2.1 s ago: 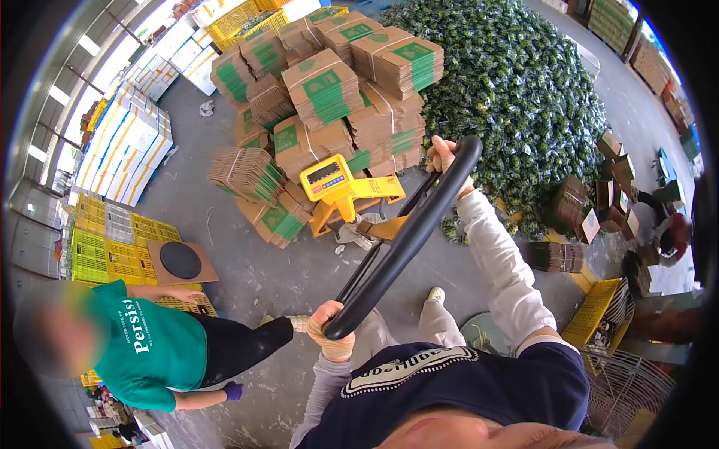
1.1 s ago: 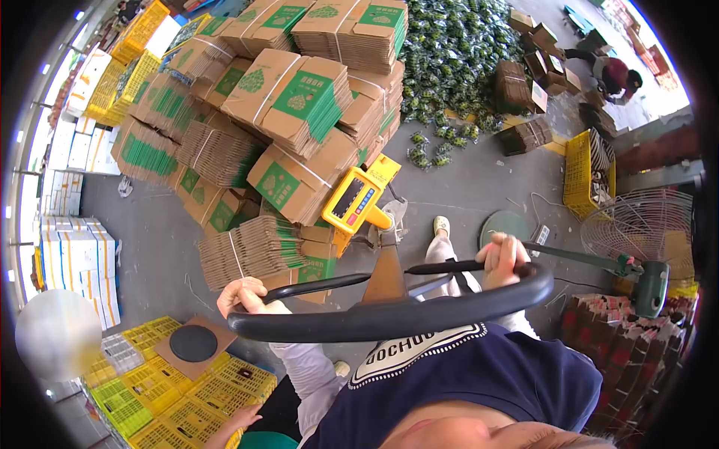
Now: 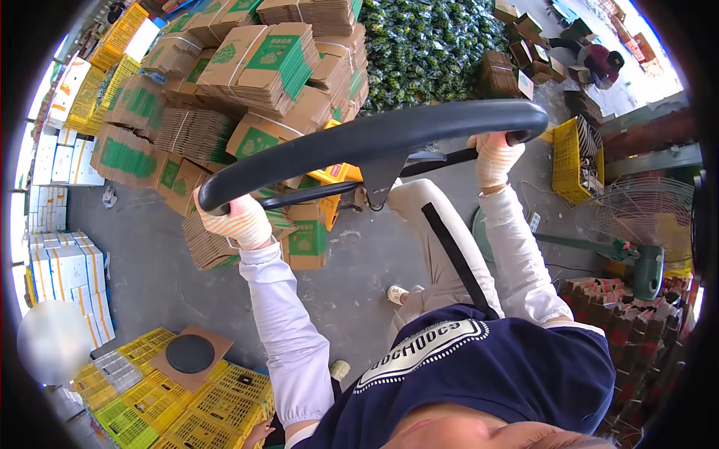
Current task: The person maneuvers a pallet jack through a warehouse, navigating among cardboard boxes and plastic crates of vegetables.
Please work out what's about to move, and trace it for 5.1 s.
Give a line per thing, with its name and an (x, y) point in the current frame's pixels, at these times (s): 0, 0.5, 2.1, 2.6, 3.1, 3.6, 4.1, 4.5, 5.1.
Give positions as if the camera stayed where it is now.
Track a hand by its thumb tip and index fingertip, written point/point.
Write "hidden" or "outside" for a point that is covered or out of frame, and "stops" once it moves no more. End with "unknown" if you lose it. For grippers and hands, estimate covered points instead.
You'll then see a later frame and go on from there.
yellow pallet jack with black handle: (343, 183) (328, 147) (320, 368) (465, 358) (527, 341) (528, 278) (465, 186) (438, 107) (518, 289)
left hand: (222, 173)/(221, 180) (239, 185)/(214, 180) (375, 290)/(279, 191) (473, 425)/(456, 415) (528, 384)/(516, 378) (526, 396)/(511, 396) (534, 373)/(515, 377) (528, 342)/(510, 334) (532, 392)/(517, 389)
right hand: (499, 113)/(490, 124) (504, 130)/(511, 102) (343, 331)/(309, 290) (513, 402)/(509, 384) (549, 361)/(548, 348) (587, 336)/(593, 322) (616, 284)/(608, 267) (624, 221)/(608, 212) (568, 360)/(565, 345)

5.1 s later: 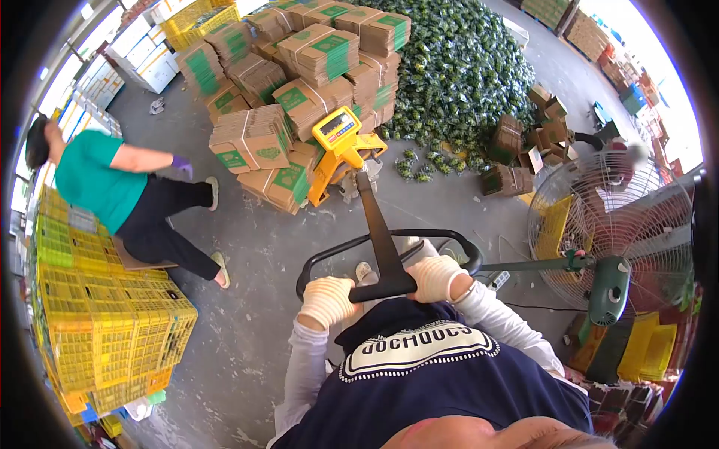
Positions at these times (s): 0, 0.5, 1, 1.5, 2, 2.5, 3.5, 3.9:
yellow pallet jack with black handle: (347, 150) (409, 201) (403, 113) (338, 74) (333, 49) (344, 70) (418, 226) (420, 273)
left hand: (362, 302)/(350, 294) (415, 340)/(406, 332) (380, 236)/(374, 214) (315, 143)/(304, 124) (305, 75)/(295, 71) (329, 143)/(316, 130) (411, 352)/(400, 343) (400, 363)/(394, 351)
right hand: (413, 295)/(416, 281) (463, 319)/(459, 313) (482, 184)/(487, 172) (452, 115)/(439, 108) (428, 54)/(422, 55) (443, 109)/(434, 117) (453, 339)/(453, 327) (450, 353)/(446, 339)

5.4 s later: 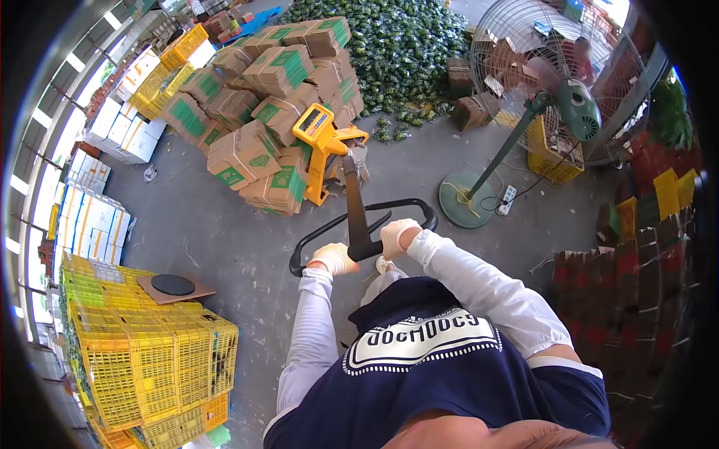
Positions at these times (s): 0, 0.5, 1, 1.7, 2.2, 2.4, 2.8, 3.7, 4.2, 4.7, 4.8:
yellow pallet jack with black handle: (329, 141) (304, 89) (301, 67) (321, 108) (387, 163) (387, 157) (364, 111) (395, 115) (386, 110) (405, 87) (413, 87)
left hand: (358, 267)/(347, 258) (298, 190)/(288, 189) (296, 128)/(283, 131) (372, 241)/(363, 239) (445, 269)/(430, 264) (447, 268)/(432, 265) (427, 234)/(407, 232) (445, 253)/(430, 248) (460, 239)/(443, 237) (500, 185)/(484, 189) (505, 179)/(490, 184)
right hand: (392, 254)/(391, 246) (382, 156)/(383, 143) (375, 92)/(376, 88) (409, 217)/(408, 217) (472, 249)/(462, 241) (476, 247)/(469, 241) (456, 207)/(452, 200) (475, 229)/(469, 225) (484, 215)/(478, 212) (512, 158)/(505, 159) (514, 153)/(507, 153)

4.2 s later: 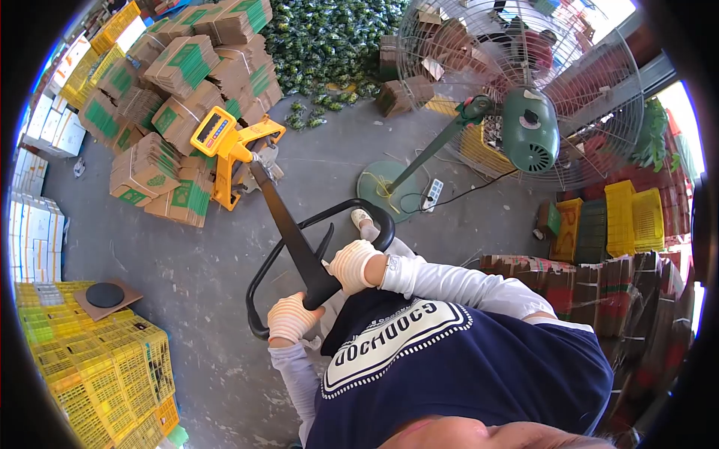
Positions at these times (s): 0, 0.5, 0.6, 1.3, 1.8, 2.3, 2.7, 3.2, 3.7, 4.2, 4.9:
yellow pallet jack with black handle: (234, 147) (258, 115) (263, 115) (266, 181) (231, 147) (247, 195) (268, 262) (287, 304) (326, 364) (319, 426) outside
left hand: (321, 310)/(306, 301) (384, 240)/(364, 240) (392, 231)/(373, 232) (388, 298)/(373, 294) (364, 274)/(344, 270) (367, 327)/(356, 320) (364, 346)/(353, 335) (366, 375)/(356, 365) (395, 434)/(382, 426) outside outside
right hand: (353, 284)/(350, 274) (407, 202)/(400, 199) (411, 194)/(404, 190) (411, 261)/(403, 257) (389, 254)/(390, 229) (392, 315)/(391, 297) (391, 331)/(386, 315) (392, 366)/(388, 353) (417, 429)/(417, 417) outside outside

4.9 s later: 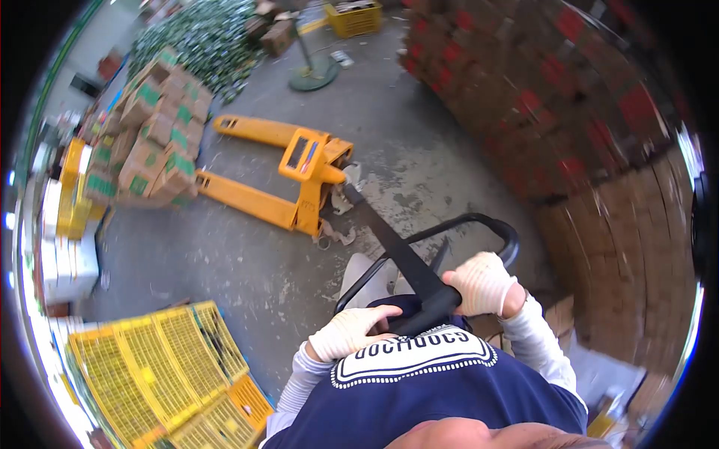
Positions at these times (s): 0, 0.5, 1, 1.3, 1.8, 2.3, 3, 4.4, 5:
yellow pallet jack with black handle: (318, 174) (391, 320) (417, 374) (411, 378) (408, 385) (302, 399) (267, 296) (262, 291) (282, 324)
left hand: (395, 342)/(398, 312) (325, 350)/(342, 300) (329, 419)/(313, 408) (298, 434)/(290, 430) (282, 423)/(260, 448) (249, 406)/(231, 395) (223, 347)/(216, 337) (197, 285)/(200, 265) (249, 423)/(278, 418)
right hand: (458, 305)/(457, 287) (433, 308)/(461, 290) (450, 383)/(461, 389) (455, 389)/(461, 393) (402, 436)/(404, 436) outside (418, 379)/(414, 368) (377, 397)/(374, 389) (397, 390)/(409, 384)

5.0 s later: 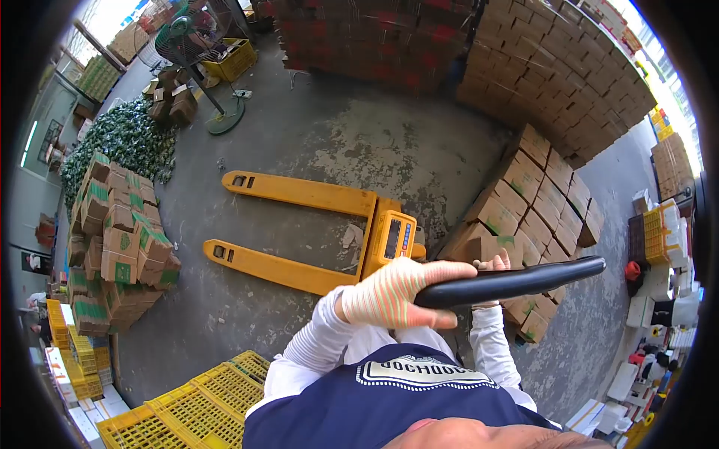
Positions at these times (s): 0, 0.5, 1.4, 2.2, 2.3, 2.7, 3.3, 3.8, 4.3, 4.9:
yellow pallet jack with black handle: (384, 241) (411, 220) (292, 155) (326, 74) (339, 77) (350, 125) (367, 235) (380, 363) (413, 369) (450, 421)
left hand: (448, 325)/(473, 270) (485, 285)/(491, 229) (306, 84)/(291, 71) (303, 40)/(296, 39) (320, 57)/(314, 53) (375, 142)/(375, 107) (328, 268)/(348, 230) (370, 395)/(382, 374) (436, 414)/(432, 410) outside/(462, 448)
right hand: (500, 261)/(504, 250) (494, 199)/(491, 189) (401, 116)/(405, 112) (369, 48)/(364, 51) (380, 54)/(374, 56) (385, 109)/(379, 111) (423, 293)/(422, 301) (435, 434)/(433, 432) (479, 437)/(477, 433) outside

